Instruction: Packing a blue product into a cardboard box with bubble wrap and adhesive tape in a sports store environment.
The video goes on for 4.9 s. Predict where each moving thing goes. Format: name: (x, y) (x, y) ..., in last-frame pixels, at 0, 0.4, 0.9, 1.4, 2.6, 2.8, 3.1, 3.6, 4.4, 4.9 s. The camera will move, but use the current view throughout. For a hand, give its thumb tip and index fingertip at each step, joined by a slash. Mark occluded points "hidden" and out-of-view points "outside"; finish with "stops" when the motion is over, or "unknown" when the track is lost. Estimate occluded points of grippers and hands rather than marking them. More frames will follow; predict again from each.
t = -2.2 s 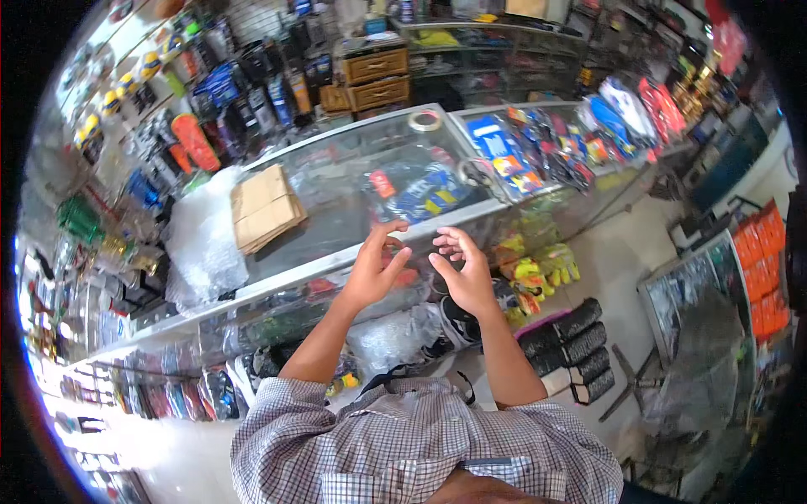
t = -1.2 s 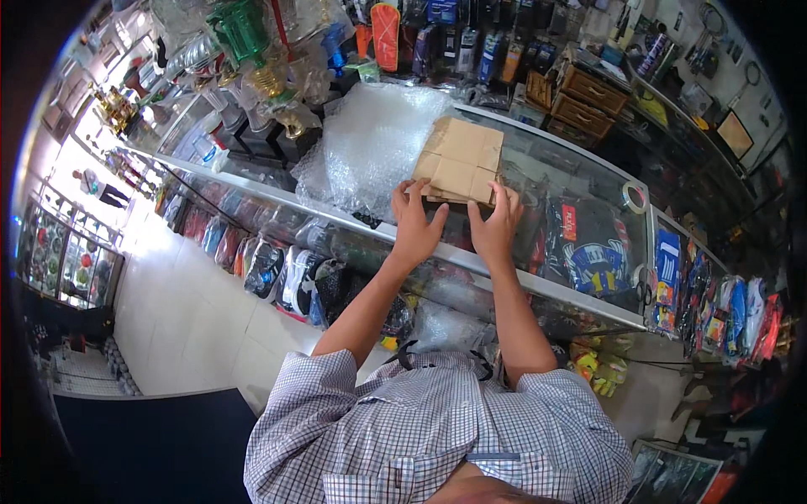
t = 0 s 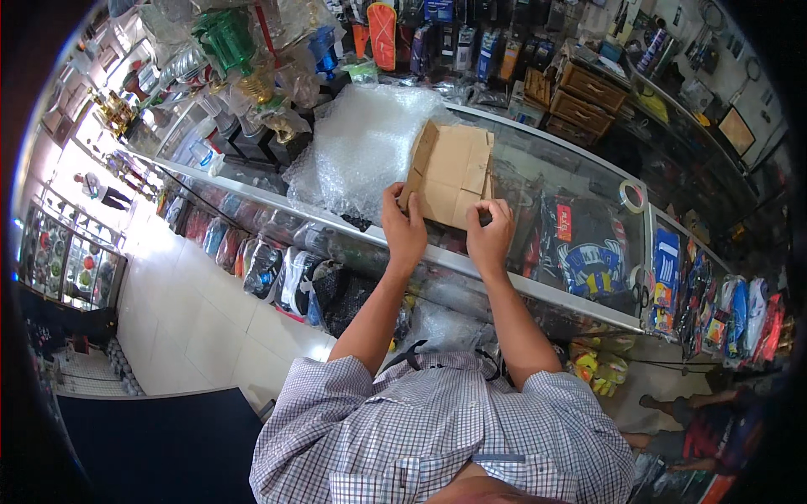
small cardboard box: (449, 175) (476, 189) (561, 218) (579, 224) (557, 223) (562, 227) (563, 228) (566, 226) (564, 210) (562, 205)
left hand: (414, 195)/(405, 185) (432, 197)/(429, 186) (534, 216)/(533, 197) (559, 229)/(557, 195) (530, 199)/(539, 191) (536, 204)/(548, 193) (556, 223)/(553, 199) (551, 222)/(543, 198) (561, 229)/(563, 207) (554, 225)/(560, 212)
right hand: (470, 208)/(474, 210) (497, 210)/(532, 185) (577, 236)/(614, 216) (583, 249)/(621, 232) (568, 242)/(585, 226) (584, 238)/(594, 232) (589, 241)/(594, 231) (581, 241)/(609, 221) (563, 244)/(583, 222) (559, 247)/(579, 221)

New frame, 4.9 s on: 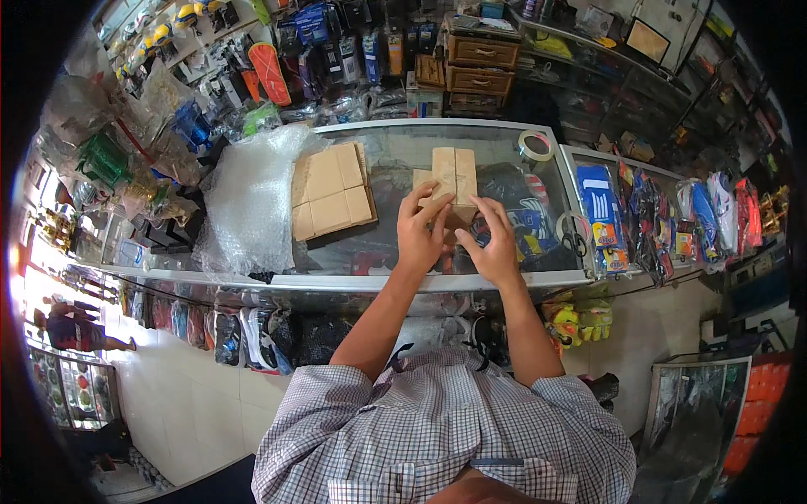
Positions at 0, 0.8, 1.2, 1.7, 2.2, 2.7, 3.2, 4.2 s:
black-handled scissors: (574, 237) (574, 237) (574, 237) (577, 241) (572, 231) (566, 229) (582, 230) (541, 275)
left hand: (449, 210)/(450, 196) (453, 215)/(455, 193) (527, 243)/(536, 226) (544, 239)/(547, 231) (537, 229)/(538, 226) (539, 229)/(529, 224) (531, 227)/(524, 218) (529, 224)/(530, 214)
right hand: (461, 231)/(474, 196) (467, 228)/(490, 190) (548, 235)/(563, 223) (572, 250)/(585, 232) (561, 236)/(580, 221) (555, 238)/(575, 224) (564, 239)/(584, 228) (535, 267)/(526, 269)

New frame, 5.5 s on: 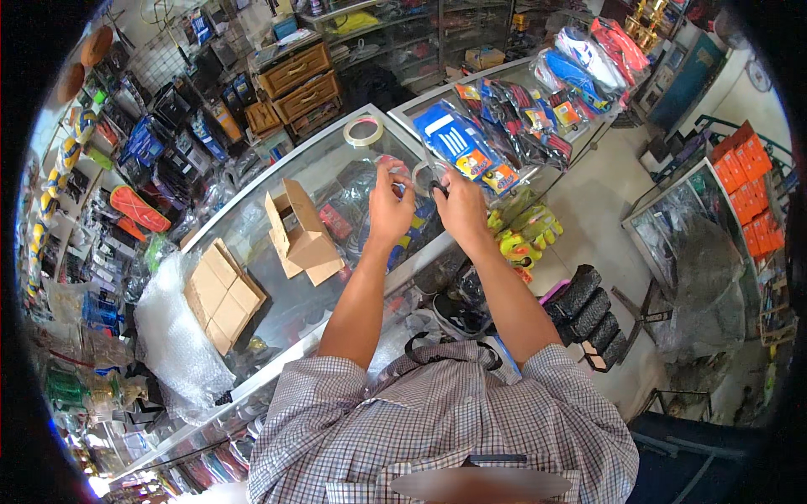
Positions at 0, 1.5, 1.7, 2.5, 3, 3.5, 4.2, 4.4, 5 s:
left hand: (408, 187)/(399, 164) (287, 239)/(269, 227) (289, 239)/(276, 220) (303, 232)/(284, 205) (307, 237)/(278, 214) (298, 241)/(287, 229) (294, 244)/(286, 233) (308, 246)/(291, 233) (303, 247)/(279, 237)
right hand: (433, 189)/(443, 181) (316, 249)/(307, 224) (319, 248)/(306, 226) (320, 246)/(309, 225) (320, 245)/(308, 226) (322, 246)/(308, 226) (321, 250)/(314, 237) (323, 246)/(324, 236) (337, 237)/(337, 202)

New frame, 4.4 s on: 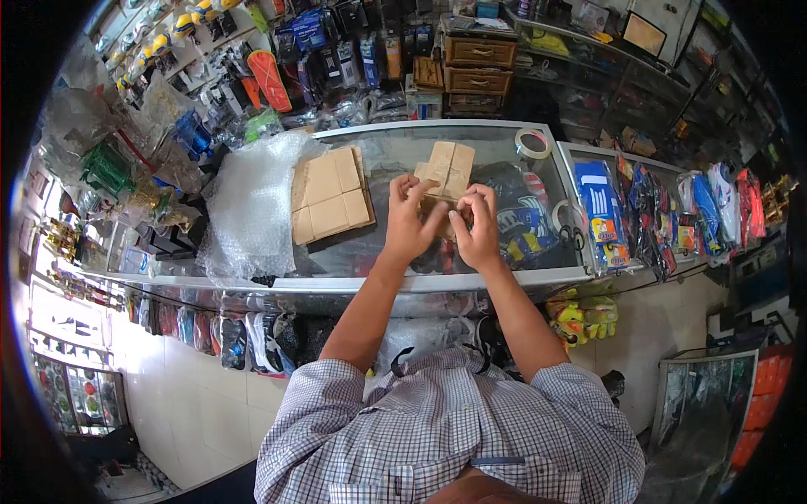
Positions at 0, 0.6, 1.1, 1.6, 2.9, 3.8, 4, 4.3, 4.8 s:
small cardboard box: (444, 180) (451, 185) (455, 205) (465, 204) (458, 198) (462, 193) stops
clear tape roll: (569, 218) (569, 218) (569, 218) (569, 218) (569, 218) (585, 243) (567, 213) stops
blue socks in plastic packet: (599, 212) (599, 212) (599, 212) (599, 212) (599, 212) (599, 212) (599, 212) (593, 199) (595, 193)
left hand: (440, 205)/(434, 185) (435, 203)/(421, 181) (406, 185)/(413, 179) (420, 197)/(415, 200) (432, 209)/(426, 177) (583, 246)/(593, 231) (589, 246)/(598, 225) (582, 245)/(588, 208) (583, 238)/(593, 202)
right hand: (453, 214)/(460, 206) (472, 214)/(495, 187) (473, 235)/(500, 188) (490, 218)/(511, 183) (480, 219)/(494, 188) (597, 233)/(609, 223) (606, 241)/(616, 232) (596, 244)/(615, 222) (599, 234)/(608, 217)

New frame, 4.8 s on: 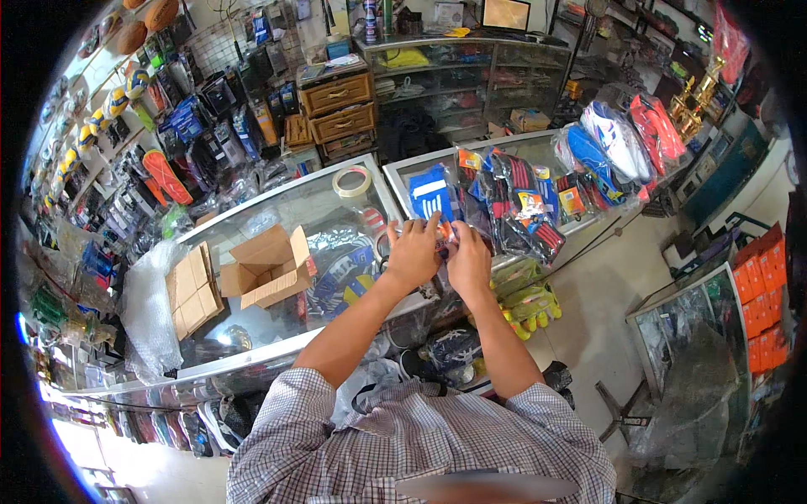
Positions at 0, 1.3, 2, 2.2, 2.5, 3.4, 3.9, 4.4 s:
blue socks in plastic packet: (434, 203) (382, 275) (297, 298) (281, 304) (273, 306) (243, 266) (267, 274) (267, 272)
left hand: (436, 254)/(433, 214) (382, 282)/(368, 229) (293, 292)/(275, 274) (280, 299)/(269, 287) (269, 317)/(268, 296) (251, 281)/(236, 245) (273, 285)/(264, 265) (273, 282)/(269, 269)
right hand: (452, 244)/(456, 223) (401, 257)/(420, 223) (314, 275)/(311, 263) (308, 271)/(294, 267) (283, 291)/(287, 267) (278, 268)/(260, 245) (296, 271)/(286, 255) (288, 276)/(289, 262)

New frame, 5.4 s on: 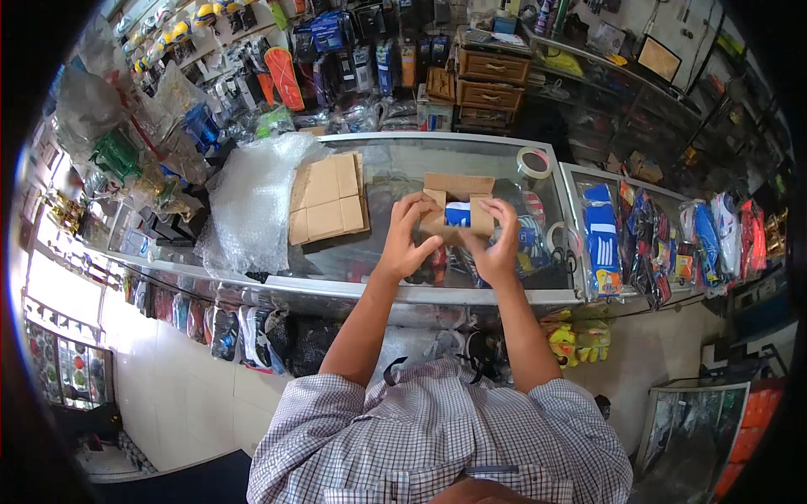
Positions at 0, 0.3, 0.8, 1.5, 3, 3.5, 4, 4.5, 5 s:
black-handled scissors: (565, 256) (565, 256) (565, 256) (565, 256) (559, 254) (557, 253) (554, 243) (568, 248) (540, 291)
blue socks in plastic packet: (458, 214) (458, 214) (449, 200) hidden hidden hidden hidden hidden hidden
left hand: (444, 237)/(434, 209) (442, 230)/(430, 203) (427, 217)/(428, 199) (431, 224)/(440, 201) (524, 262)/(530, 247) (536, 244)/(535, 238) (532, 244)/(529, 227) (530, 240)/(528, 224) (525, 239)/(527, 223)
right hand: (458, 233)/(491, 199) (476, 220)/(508, 191) (457, 239)/(473, 200) (452, 250)/(456, 224) (556, 262)/(570, 251) (555, 262)/(568, 242) (552, 255)/(568, 237) (556, 261)/(577, 246) (539, 285)/(529, 293)

